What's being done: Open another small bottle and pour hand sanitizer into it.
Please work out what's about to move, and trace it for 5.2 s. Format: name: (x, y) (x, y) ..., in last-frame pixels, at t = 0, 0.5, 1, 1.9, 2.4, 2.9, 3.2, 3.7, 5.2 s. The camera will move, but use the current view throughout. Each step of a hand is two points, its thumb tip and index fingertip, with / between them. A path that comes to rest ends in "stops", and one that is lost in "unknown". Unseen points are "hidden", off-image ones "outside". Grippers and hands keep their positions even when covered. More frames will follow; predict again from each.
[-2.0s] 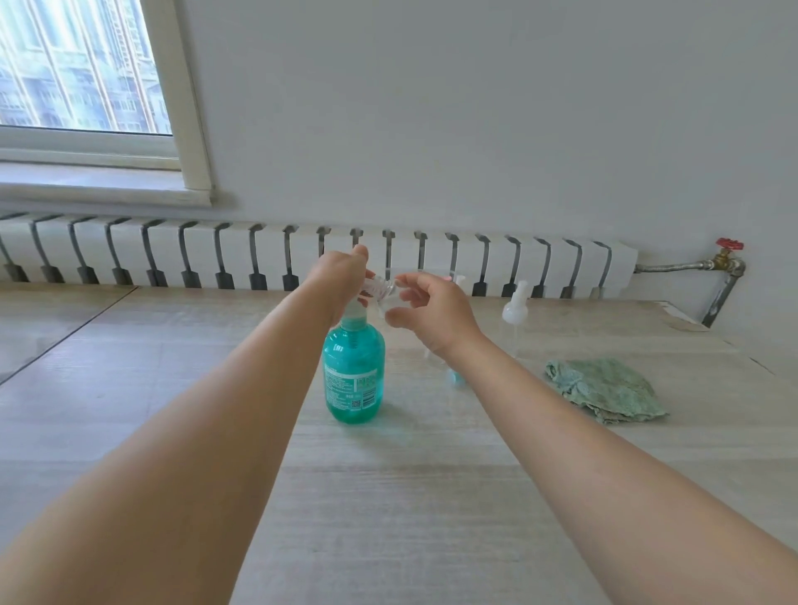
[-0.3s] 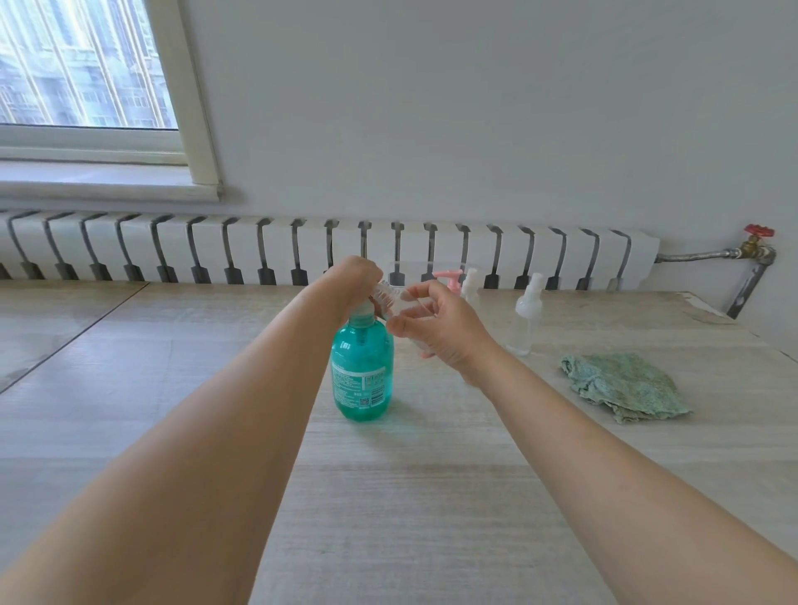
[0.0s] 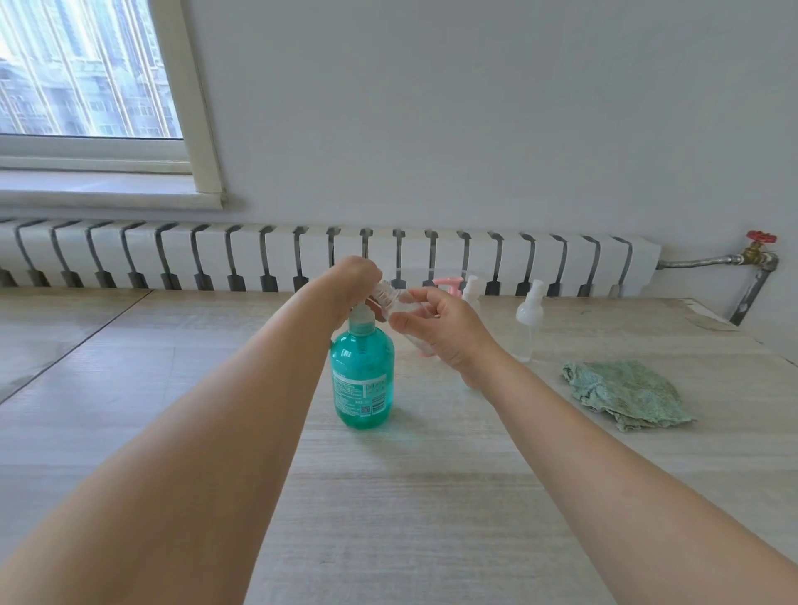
small clear plastic bottle: (400, 312) (403, 318) (403, 311) (404, 315) (403, 313) (405, 315) (405, 313) (406, 319) (453, 318)
right hand: (387, 310)/(395, 291) (388, 316)/(392, 298) (390, 313)/(399, 292) (388, 318)/(396, 296) (390, 314)/(395, 291) (394, 322)/(399, 298) (392, 320)/(399, 295) (393, 329)/(397, 300) (436, 317)/(442, 294)

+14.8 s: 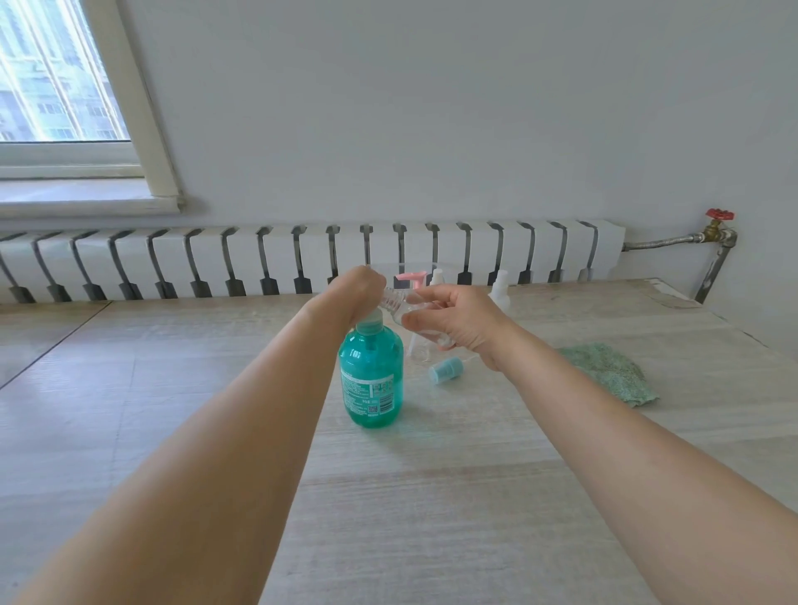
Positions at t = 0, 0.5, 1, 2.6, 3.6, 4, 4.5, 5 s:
left hand: (378, 279)/(375, 287) (380, 274)/(385, 289) (381, 282)/(380, 290) (378, 278)/(376, 288) (379, 282)/(378, 292) (383, 262)/(382, 284) (375, 278)/(371, 289) (385, 270)/(386, 291)

